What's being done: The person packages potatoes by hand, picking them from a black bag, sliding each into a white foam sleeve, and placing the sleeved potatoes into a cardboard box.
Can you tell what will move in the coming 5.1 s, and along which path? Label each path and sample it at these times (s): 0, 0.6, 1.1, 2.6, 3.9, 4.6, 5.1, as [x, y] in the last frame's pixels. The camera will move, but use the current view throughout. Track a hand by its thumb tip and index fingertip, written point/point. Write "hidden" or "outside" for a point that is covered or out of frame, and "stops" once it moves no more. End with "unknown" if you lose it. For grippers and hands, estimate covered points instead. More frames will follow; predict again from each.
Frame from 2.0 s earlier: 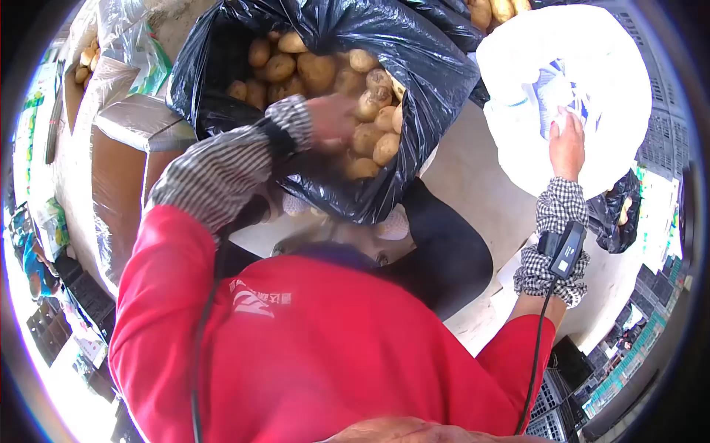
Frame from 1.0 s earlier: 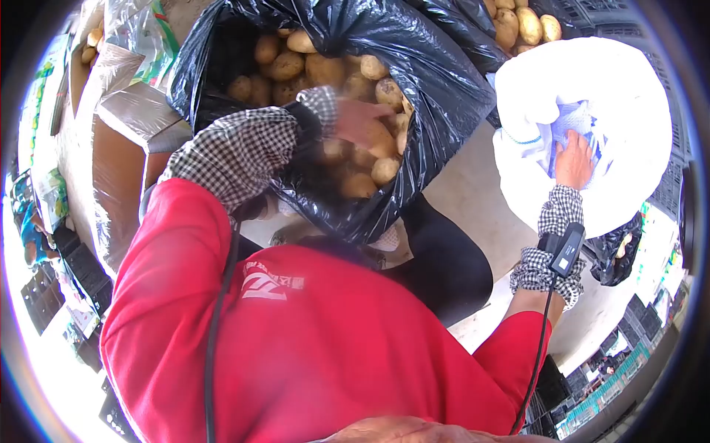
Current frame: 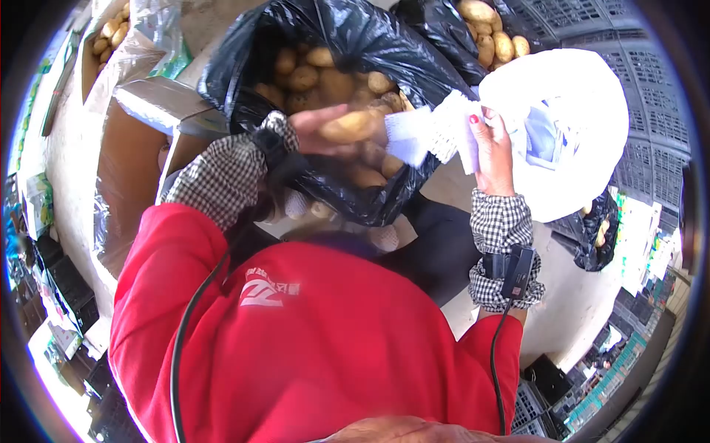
yellow potato: [349, 126] [90, 46] hidden hidden hidden hidden hidden
white foam sleeve: [463, 127] [454, 113] [446, 113] [438, 99] [150, 147] hidden hidden
yellow potato: hidden hidden hidden [336, 112] [149, 155] hidden hidden
white foam sleeve: hidden hidden hidden hidden [213, 151] [327, 103] hidden
left hand: [352, 104]/[372, 125] [151, 43]/[164, 38] [329, 105]/[329, 92] [347, 124]/[357, 102] [136, 164]/[140, 148] [258, 105]/[272, 88] [337, 141]/[340, 132]
right hand: [475, 117]/[473, 109] [463, 107]/[455, 97] [457, 97]/[457, 91] [449, 90]/[453, 71] [191, 186]/[175, 180] [334, 109]/[333, 107] [329, 109]/[331, 110]

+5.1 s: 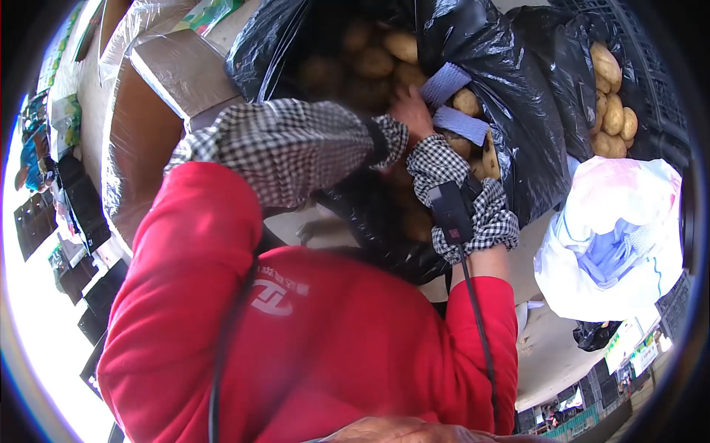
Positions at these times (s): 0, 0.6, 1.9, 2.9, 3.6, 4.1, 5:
yellow potato: hidden [395, 159] [149, 172] hidden hidden hidden hidden
white foam sleeve: [460, 124] [460, 124] [460, 124] [451, 119] [531, 165] [493, 201] [397, 212]
large potato with a rough brown end: hidden hidden hidden hidden [450, 154] [420, 346] [297, 425]
left hand: [388, 164]/[394, 149] [360, 170]/[381, 151] [153, 205]/[161, 146] [380, 164]/[385, 136] [460, 170]/[460, 127] [374, 369]/[442, 281] [255, 429]/[292, 387]
right hand: [390, 113]/[393, 114] [411, 124]/[407, 121] [149, 200]/[155, 182] [475, 139]/[466, 122] [564, 199]/[567, 179] [487, 271]/[485, 247] [367, 386]/[361, 350]

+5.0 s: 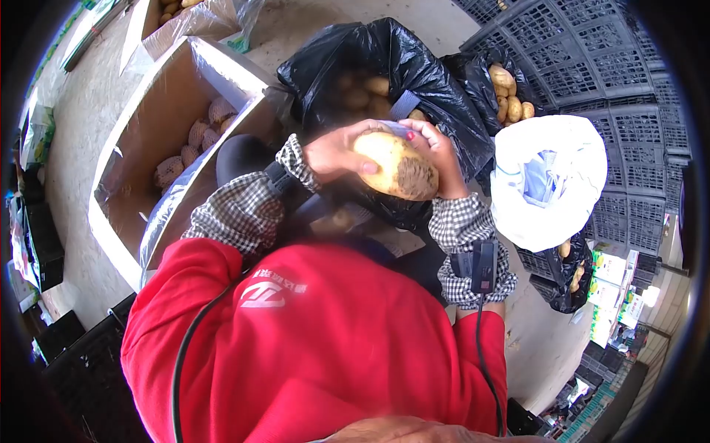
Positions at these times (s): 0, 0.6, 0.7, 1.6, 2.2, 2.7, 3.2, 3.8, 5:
white foam sleeve: [397, 130] [311, 72] [281, 73] hidden hidden hidden hidden hidden hidden
white foam sleeve: [404, 105] [404, 105] [404, 105] [404, 105] [404, 105] [404, 105] [404, 105] [404, 105] [447, 146]
large potato with a rough brown end: [396, 165] [292, 88] [266, 87] hidden hidden hidden hidden hidden hidden
potato in foam netting: hidden [166, 168] [166, 168] [166, 168] [166, 156] [188, 139] hidden hidden hidden
left hand: [375, 169]/[392, 134] [301, 86]/[278, 69] [269, 84]/[250, 69] [210, 207]/[211, 192] [177, 164]/[170, 148] [198, 154]/[192, 134] [259, 133]/[262, 119] [300, 120]/[305, 120] [402, 179]/[405, 162]
right hand: [417, 133]/[410, 124] [322, 87]/[322, 84] [296, 84]/[291, 82] [379, 101]/[376, 102] [383, 109]/[380, 110] [388, 109]/[385, 110] [429, 119]/[427, 121] [510, 175]/[510, 171] [456, 145]/[461, 135]

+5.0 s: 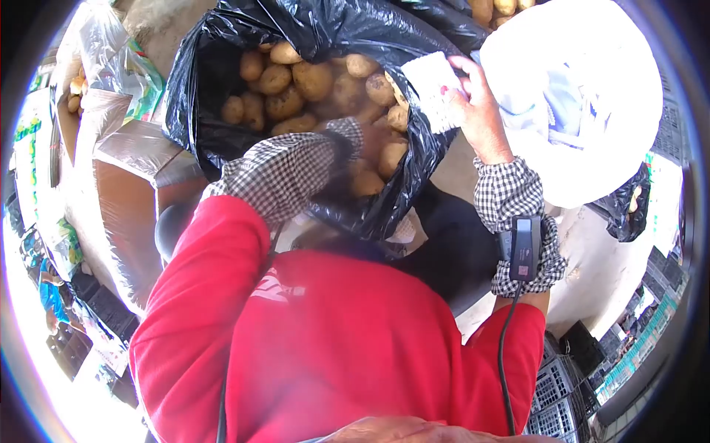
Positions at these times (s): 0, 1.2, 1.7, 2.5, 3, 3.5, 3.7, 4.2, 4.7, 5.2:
white foam sleeve: [433, 91] [339, 111] [145, 182] hidden hidden hidden hidden hidden hidden hidden
yellow potato: [390, 157] [322, 198] [119, 208] hidden hidden hidden hidden hidden hidden hidden
yellow potato: hidden hidden hidden hidden hidden [398, 118] [426, 127] [266, 238] [29, 178] hidden
white foam sleeve: hidden hidden hidden hidden [577, 136] [581, 129] [571, 147] [379, 172] [373, 133] [436, 89]
left hand: [385, 159]/[383, 128] [295, 258]/[337, 149] [114, 239]/[117, 195] [199, 168]/[218, 127] [399, 166]/[398, 138] [391, 129]/[403, 103] [420, 154]/[442, 105] [249, 285]/[293, 171] [42, 172]/[51, 152] [313, 138]/[314, 118]
right hand: [447, 90]/[449, 67] [357, 114]/[339, 110] [124, 259]/[121, 252] [532, 77]/[517, 71] [578, 139]/[581, 129] [591, 121]/[598, 112] [573, 136]/[568, 123] [399, 173]/[397, 142] [407, 156]/[403, 120] [464, 104]/[471, 73]

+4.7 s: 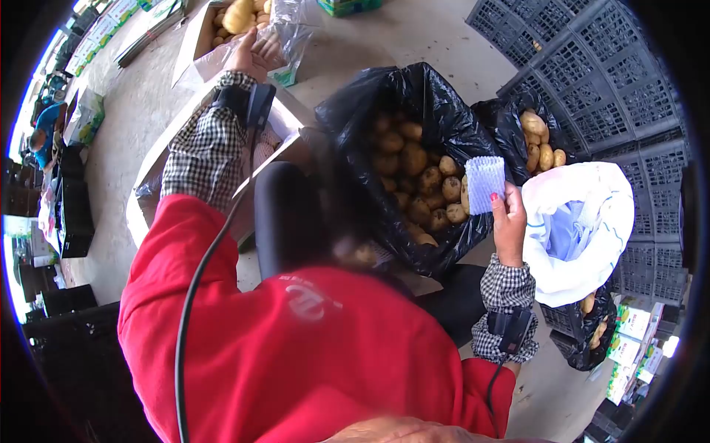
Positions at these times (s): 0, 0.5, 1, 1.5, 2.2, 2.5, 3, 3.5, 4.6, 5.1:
white foam sleeve: [485, 184] [504, 184] [510, 198] [473, 185] hidden hidden hidden hidden hidden hidden
yellow potato: hidden hidden [453, 200] [458, 186] hidden hidden hidden hidden hidden hidden
large yellow potato: hidden hidden hidden hidden hidden [428, 233] [424, 239] [465, 191] [269, 133] [279, 165]
white foam sleeve: hidden hidden hidden hidden hidden hidden [568, 245] [504, 209] [259, 141] [279, 162]
left hand: [255, 29]/[265, 30] [400, 191]/[404, 180] [446, 212]/[457, 195] [449, 193]/[468, 179] [255, 137]/[259, 128] [414, 209]/[430, 202] [421, 231]/[437, 222] [460, 190]/[479, 186] [257, 115]/[267, 112] [218, 192]/[221, 187]
right hand: [496, 197]/[497, 184] [513, 195]/[521, 183] [521, 202]/[522, 196] [461, 192]/[462, 177] [560, 232]/[564, 226] [546, 245]/[548, 239] [580, 242]/[589, 238] [536, 211]/[535, 205] [412, 125]/[406, 119] [435, 144]/[430, 146]

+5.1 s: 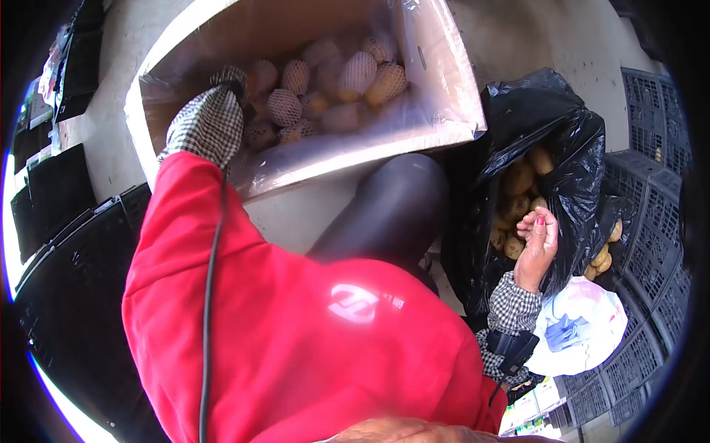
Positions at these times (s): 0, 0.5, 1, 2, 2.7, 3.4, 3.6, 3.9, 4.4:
yellow potato: hidden hidden hidden hidden [479, 209] [541, 274] [539, 313] [512, 312] [495, 242]
white foam sleeve: hidden hidden hidden hidden hidden [570, 322] [555, 302] [538, 297] [531, 228]
white foam sleeve: hidden hidden hidden hidden hidden hidden [541, 317] [523, 319] [488, 266]
left hand: [268, 84]/[274, 77] [291, 114]/[304, 90] [340, 49]/[340, 36] [415, 87]/[408, 93] [474, 221]/[481, 198] [525, 286]/[551, 266] [520, 310]/[556, 315] [486, 311]/[532, 315] [482, 254]/[513, 218]

